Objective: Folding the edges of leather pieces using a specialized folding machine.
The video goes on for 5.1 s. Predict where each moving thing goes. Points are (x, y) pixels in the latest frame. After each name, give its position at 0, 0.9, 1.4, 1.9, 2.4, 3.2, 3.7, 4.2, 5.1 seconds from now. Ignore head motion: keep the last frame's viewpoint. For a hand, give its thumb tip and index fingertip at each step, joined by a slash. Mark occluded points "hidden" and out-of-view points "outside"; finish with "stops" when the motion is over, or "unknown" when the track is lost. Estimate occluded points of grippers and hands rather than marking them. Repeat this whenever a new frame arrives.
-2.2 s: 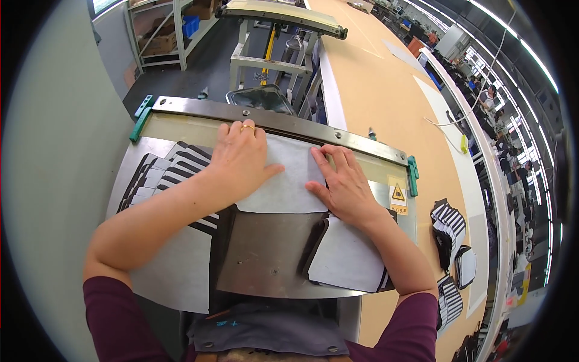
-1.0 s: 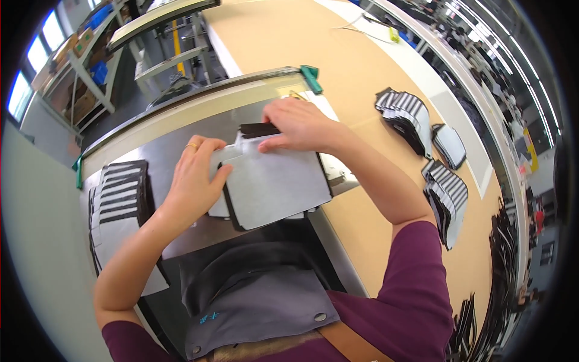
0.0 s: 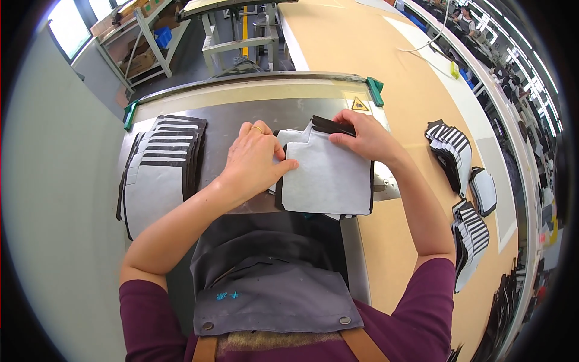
grey leather piece with black edges: (327, 172) (411, 180) hidden hidden hidden hidden hidden hidden hidden
stack of grey and black leather pieces: (322, 176) (412, 186) (382, 209) stops
grey leather piece with black edges: (154, 199) (166, 200) (152, 191) (238, 130) (248, 119) (266, 112) (266, 125) (298, 159) (298, 159)
grey leather piece with black edges: hidden hidden hidden (163, 179) (163, 179) (163, 179) (163, 179) (166, 180) (259, 115)
left hand: (292, 166)/(273, 161) (174, 249)/(159, 170) (156, 219)/(167, 192) (256, 173)/(248, 117) (203, 186)/(195, 143) (267, 136)/(253, 94) (261, 153)/(245, 121) (178, 156)/(169, 140) (257, 131)/(252, 98)
right hand: (332, 140)/(336, 128) (417, 172)/(417, 169) (409, 134)/(407, 119) (268, 103)/(269, 86) (271, 113)/(271, 89) (279, 117)/(280, 90) (292, 137)/(284, 102) (266, 145)/(256, 118) (278, 117)/(280, 85)

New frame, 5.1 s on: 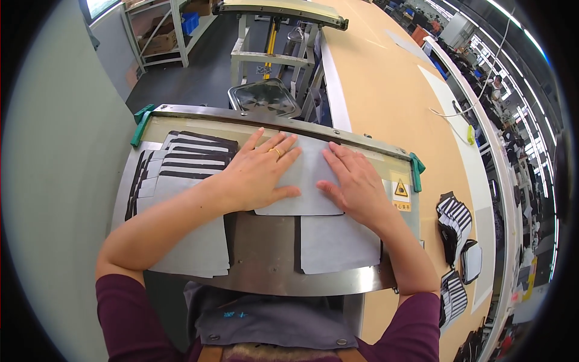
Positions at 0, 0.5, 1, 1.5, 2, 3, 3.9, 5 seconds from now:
grey leather piece with black edges: (303, 176) (304, 178) (319, 181) (335, 239) (343, 241) (343, 241) (343, 241) hidden
grey leather piece with black edges: (190, 231) (190, 231) (190, 231) (186, 225) (264, 185) (299, 172) (306, 169) (350, 253)
grey leather piece with black edges: hidden hidden hidden hidden (188, 217) (188, 217) (188, 217) (228, 198)
left hand: (295, 191)/(295, 149) (297, 179)/(287, 138) (314, 153)/(304, 143) (198, 187)/(198, 173) (294, 147)/(293, 132) (296, 192)/(281, 140) (293, 148)/(287, 138) (255, 153)/(252, 144)
right hand: (321, 180)/(330, 145) (314, 182)/(328, 148) (354, 134)/(351, 138) (333, 224)/(325, 186) (321, 167)/(324, 136) (316, 178)/(321, 144) (331, 156)/(341, 122) (349, 204)/(345, 153)

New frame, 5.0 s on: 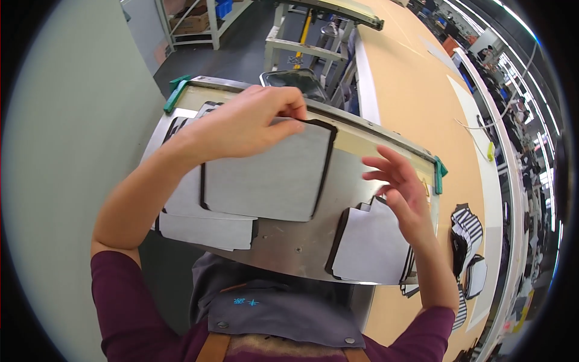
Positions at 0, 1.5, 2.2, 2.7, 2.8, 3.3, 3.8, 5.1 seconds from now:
grey leather piece with black edges: (267, 170) (335, 162) (335, 164) (378, 250) (374, 252) stops
grey leather piece with black edges: hidden (219, 175) (219, 175) (220, 181) (218, 183) (214, 179) (216, 176) (323, 173)
left hand: (296, 132)/(293, 123) (328, 172)/(327, 131) (319, 146)/(315, 129) (249, 142)/(249, 129) (240, 143)/(240, 130) (243, 131)/(238, 125) (256, 135)/(253, 130) (323, 152)/(327, 128)
right hand: (380, 193)/(380, 146) (345, 176)/(358, 140) (351, 163)/(369, 126) (402, 219)/(404, 211) (392, 224)/(400, 198) (358, 189)/(357, 162) (291, 160)/(289, 139) (355, 157)/(368, 126)

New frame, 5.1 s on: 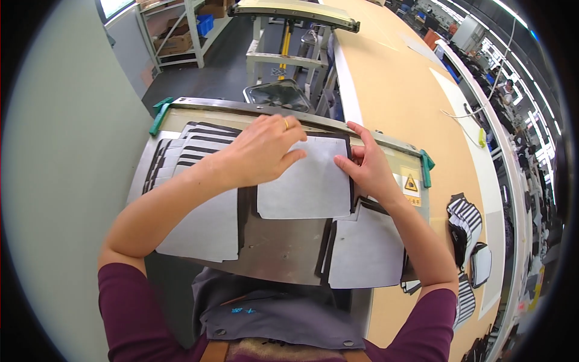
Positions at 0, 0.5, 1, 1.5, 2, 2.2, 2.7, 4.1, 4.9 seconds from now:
grey leather piece with black edges: (303, 178) (318, 165) (311, 170) (363, 174) (362, 251) (365, 253) (365, 253) (365, 253) hidden
grey leather piece with black edges: (201, 222) (201, 222) (201, 222) (201, 222) (201, 222) (197, 221) (291, 190) (327, 171) (364, 252)
left hand: (301, 159)/(304, 135) (311, 184)/(302, 136) (302, 172)/(293, 131) (345, 138)/(335, 129) (269, 195)/(271, 184) (223, 181)/(224, 169) (303, 140)/(306, 119) (316, 156)/(308, 141) (225, 165)/(225, 155)
right hand: (336, 160)/(346, 127) (336, 175)/(343, 142) (335, 174)/(341, 143) (396, 130)/(393, 132) (388, 219)/(391, 196) (365, 203)/(365, 176) (318, 160)/(320, 129) (349, 158)/(358, 127) (361, 238)/(366, 197)

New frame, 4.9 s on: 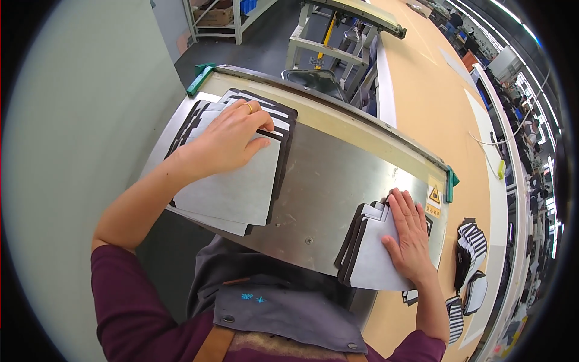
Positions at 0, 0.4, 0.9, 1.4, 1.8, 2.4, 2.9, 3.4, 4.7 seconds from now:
grey leather piece with black edges: (228, 179) (225, 174) (357, 153) (352, 162) (355, 160) (366, 158) (382, 254) stops
grey leather piece with black edges: hidden hidden (231, 164) (231, 164) (231, 164) (231, 164) (231, 164) (233, 168) (351, 159)
left hand: (263, 136)/(265, 126) (263, 139)/(261, 131) (351, 149)/(359, 125) (346, 180)/(348, 132) (346, 176)/(347, 126) (368, 134)/(366, 119) (354, 221)/(358, 210) (279, 129)/(279, 124) (342, 168)/(345, 123)
right hand: (380, 237)/(392, 197) (370, 196)/(377, 161) (383, 158)/(401, 130) (368, 172)/(378, 143) (370, 167)/(382, 139) (391, 142)/(401, 120) (392, 234)/(404, 199) (394, 212)/(408, 177) (367, 167)/(380, 141)

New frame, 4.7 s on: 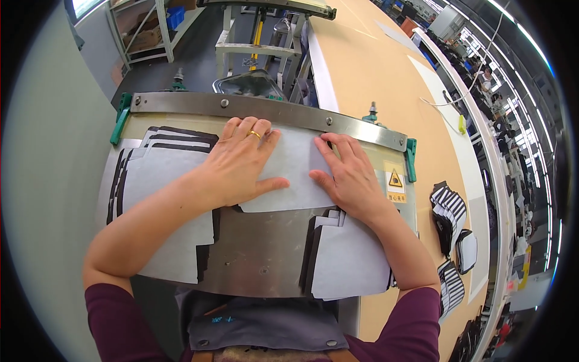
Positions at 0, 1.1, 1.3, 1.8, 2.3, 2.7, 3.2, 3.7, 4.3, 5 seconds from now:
grey leather piece with black edges: (289, 172) (346, 258) (348, 258) (348, 258) (348, 258) (348, 258) (348, 258) hidden hidden hidden
grey leather piece with black edges: (167, 195) (167, 195) (174, 201) (223, 188) (290, 172) (292, 171) (288, 174) (359, 252) (349, 255) (349, 255)
grey leather piece with black edges: hidden hidden hidden hidden (165, 184) (165, 184) (165, 184) (165, 184) (172, 193) (281, 181)
left hand: (283, 182)/(275, 132) (246, 203)/(244, 184) (193, 165)/(191, 149) (257, 136)/(251, 121) (287, 187)/(283, 139) (287, 182)/(285, 132) (267, 152)/(258, 138) (325, 244)/(326, 234) (192, 147)/(189, 137) (251, 118)/(250, 106)
right hand: (311, 173)/(320, 141) (367, 228)/(366, 198) (358, 203)/(360, 168) (252, 171)/(253, 133) (317, 175)/(321, 141) (317, 171)/(324, 137) (318, 162)/(326, 124) (378, 218)/(377, 204) (353, 213)/(356, 178) (308, 149)/(309, 141)

